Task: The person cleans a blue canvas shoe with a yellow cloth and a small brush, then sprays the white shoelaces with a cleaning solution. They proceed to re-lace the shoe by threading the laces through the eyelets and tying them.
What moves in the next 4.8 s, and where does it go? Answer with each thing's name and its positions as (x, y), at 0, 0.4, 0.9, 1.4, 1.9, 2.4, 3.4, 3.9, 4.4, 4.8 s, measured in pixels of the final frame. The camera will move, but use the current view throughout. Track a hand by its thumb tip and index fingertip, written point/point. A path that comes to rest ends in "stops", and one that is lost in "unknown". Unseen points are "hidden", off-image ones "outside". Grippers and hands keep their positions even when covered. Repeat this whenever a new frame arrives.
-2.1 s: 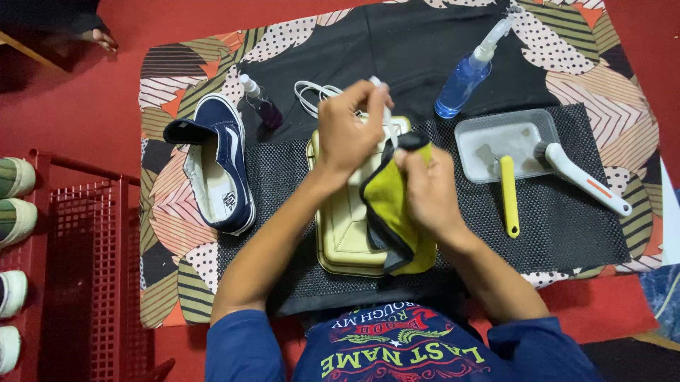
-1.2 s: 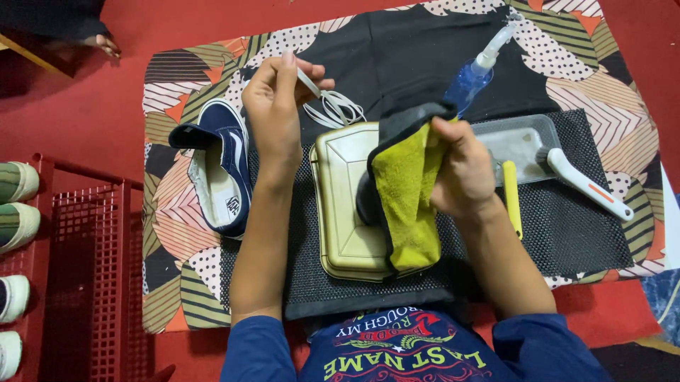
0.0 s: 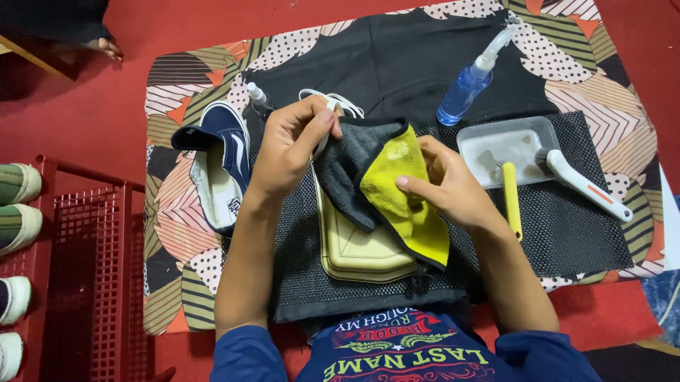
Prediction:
yellow and grey cloth: (387, 189) (373, 173) (388, 198) (397, 180) (383, 182) (384, 189) (399, 166) (400, 186) (385, 180) (379, 173)
white shoelace: (331, 107) (338, 112) (342, 116) (352, 121) (336, 116) (338, 115) (345, 131) (349, 129) (341, 120) (338, 119)
left hand: (331, 112)/(339, 136) (347, 118)/(355, 143) (376, 147)/(370, 172) (362, 151)/(357, 179) (335, 135)/(348, 159) (346, 128)/(357, 150) (348, 122)/(357, 125) (367, 132)/(370, 134) (361, 132)/(363, 135) (353, 126)/(354, 130)
right hand: (397, 188)/(396, 159) (402, 172)/(399, 142) (372, 183)/(379, 157) (400, 142)/(410, 125) (406, 165)/(372, 126) (357, 176)/(369, 169) (393, 155)/(414, 141) (371, 188)/(396, 170) (373, 194)/(369, 170) (366, 190)/(357, 167)

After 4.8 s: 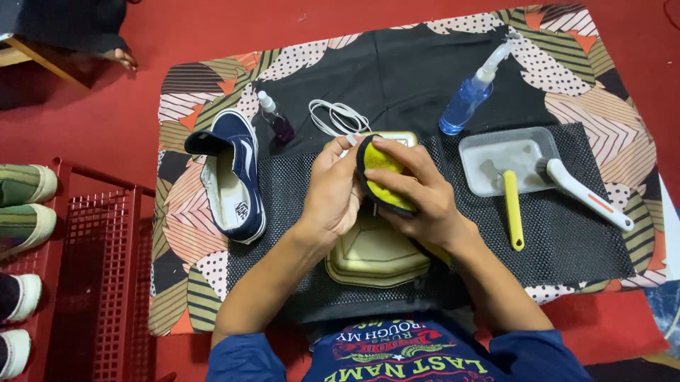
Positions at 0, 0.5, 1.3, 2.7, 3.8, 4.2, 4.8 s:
yellow and grey cloth: (387, 178) (400, 193) (401, 189) (382, 206) (386, 209) (382, 209) (390, 207)
left hand: (361, 134)/(362, 139) (360, 151)/(355, 152) (355, 146)/(356, 150) (371, 160)/(376, 169) (376, 167)/(380, 173) (376, 164)/(376, 176) (392, 171)/(391, 168)
right hand: (373, 194)/(365, 172) (384, 158)/(383, 146) (428, 146)/(429, 146) (378, 179)/(381, 191) (383, 182)/(393, 194) (384, 188)/(393, 200) (395, 174)/(403, 187)

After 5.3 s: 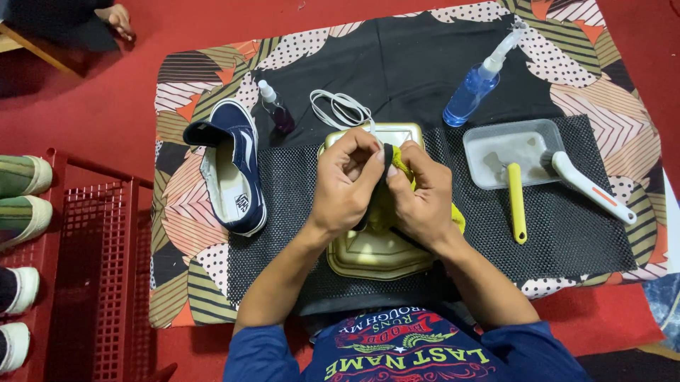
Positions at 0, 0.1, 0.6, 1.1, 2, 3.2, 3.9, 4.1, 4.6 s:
white shoelace: (351, 115) (351, 115) (362, 127) (360, 121) (352, 117) (343, 107) (346, 109) (342, 107) (365, 118)
left hand: (380, 149)/(381, 159) (380, 151)/(381, 162) (375, 142)/(374, 153) (384, 144)/(386, 155) (388, 156)/(383, 167) (382, 121)/(379, 136) (410, 121)/(405, 138) (401, 107)/(396, 128) (399, 115)/(419, 118)
right hand: (390, 163)/(399, 181) (391, 165)/(398, 184) (395, 187)/(398, 202) (391, 182)/(395, 196) (391, 177)/(392, 166) (390, 143)/(393, 158) (413, 152)/(411, 169) (406, 170)/(405, 187) (414, 155)/(416, 173)

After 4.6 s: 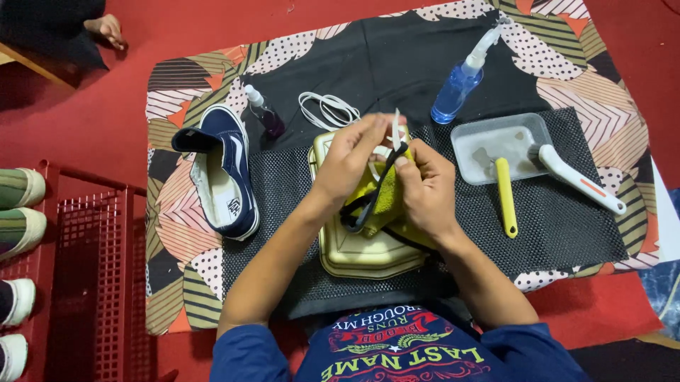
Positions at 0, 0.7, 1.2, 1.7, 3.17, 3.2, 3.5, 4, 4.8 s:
yellow and grey cloth: (387, 196) (381, 200) (386, 203) (386, 223) (381, 204) (380, 206) (382, 213) (399, 198) (395, 202)
white shoelace: (351, 122) (355, 117) (368, 124) (366, 131) (383, 106) (385, 108) (383, 122) (377, 119) (362, 107)
left hand: (382, 118)/(403, 120) (386, 111)/(379, 131) (366, 68)/(356, 88) (347, 45)/(335, 67) (392, 86)/(388, 105) (392, 84)/(388, 103) (363, 54)/(362, 62) (364, 98)/(362, 126) (410, 108)/(420, 123)
right hand: (400, 157)/(402, 175) (388, 148)/(388, 164) (385, 190)/(401, 210) (423, 210)/(430, 231) (402, 159)/(400, 175) (403, 162)/(400, 178) (411, 203)/(414, 228) (426, 141)/(423, 155) (413, 145)/(414, 160)

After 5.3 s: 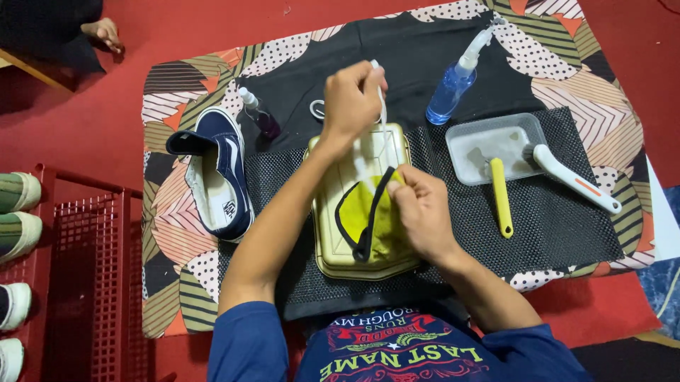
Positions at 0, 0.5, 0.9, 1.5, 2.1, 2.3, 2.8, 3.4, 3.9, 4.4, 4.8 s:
yellow and grey cloth: (374, 218) (379, 216) (389, 205) (385, 207) (375, 221) (380, 221) (393, 203) (388, 208) (376, 222) (383, 224) (397, 210)
white shoelace: (374, 122) (361, 122) (358, 115) (361, 109) (366, 120) (355, 113) (362, 113) (361, 112) (364, 111) (371, 110) (344, 96)
left hand: (377, 71)/(383, 93) (339, 50)/(332, 76) (376, 139)/(396, 145) (394, 118)/(402, 132) (350, 77)/(344, 94) (328, 56)/(320, 74) (373, 131)/(376, 159) (393, 120)/(417, 128) (374, 100)/(381, 121) (356, 58)/(366, 78) (259, 1)/(277, 7)
right hand: (395, 183)/(409, 204) (407, 178)/(420, 199) (402, 150)/(402, 167) (397, 154)/(403, 173) (389, 200)/(396, 223) (406, 227)/(421, 251) (420, 154)/(421, 170) (406, 160)/(414, 179) (395, 189)/(400, 210) (411, 212)/(426, 235) (421, 154)/(429, 177)

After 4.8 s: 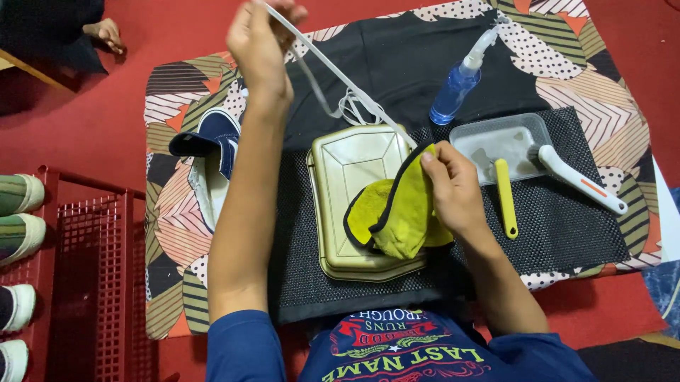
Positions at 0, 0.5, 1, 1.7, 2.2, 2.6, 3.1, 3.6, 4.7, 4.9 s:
yellow and grey cloth: (402, 210) (383, 210) (386, 201) (383, 201) (386, 201) (385, 199) (439, 200) (519, 132) (500, 80) (500, 80)
white shoelace: (348, 95) (351, 103) (351, 112) (353, 114) (356, 114) (359, 113) (361, 111) (366, 106) (347, 118) (336, 129)
left hand: outside/(281, 4) (292, 31)/(319, 54) (359, 134)/(360, 151) (358, 136)/(358, 153) (359, 137)/(359, 154) (362, 135)/(361, 155) (361, 137)/(365, 146) (361, 136)/(365, 139) (342, 157)/(344, 164) (309, 182)/(308, 178)
right hand: (426, 154)/(434, 177) (381, 225)/(398, 181) (385, 211)/(396, 183) (376, 220)/(378, 169) (384, 225)/(376, 178) (382, 228)/(375, 191) (443, 215)/(441, 173) (523, 144)/(550, 98) (395, 186)/(405, 140) (382, 216)/(408, 165)

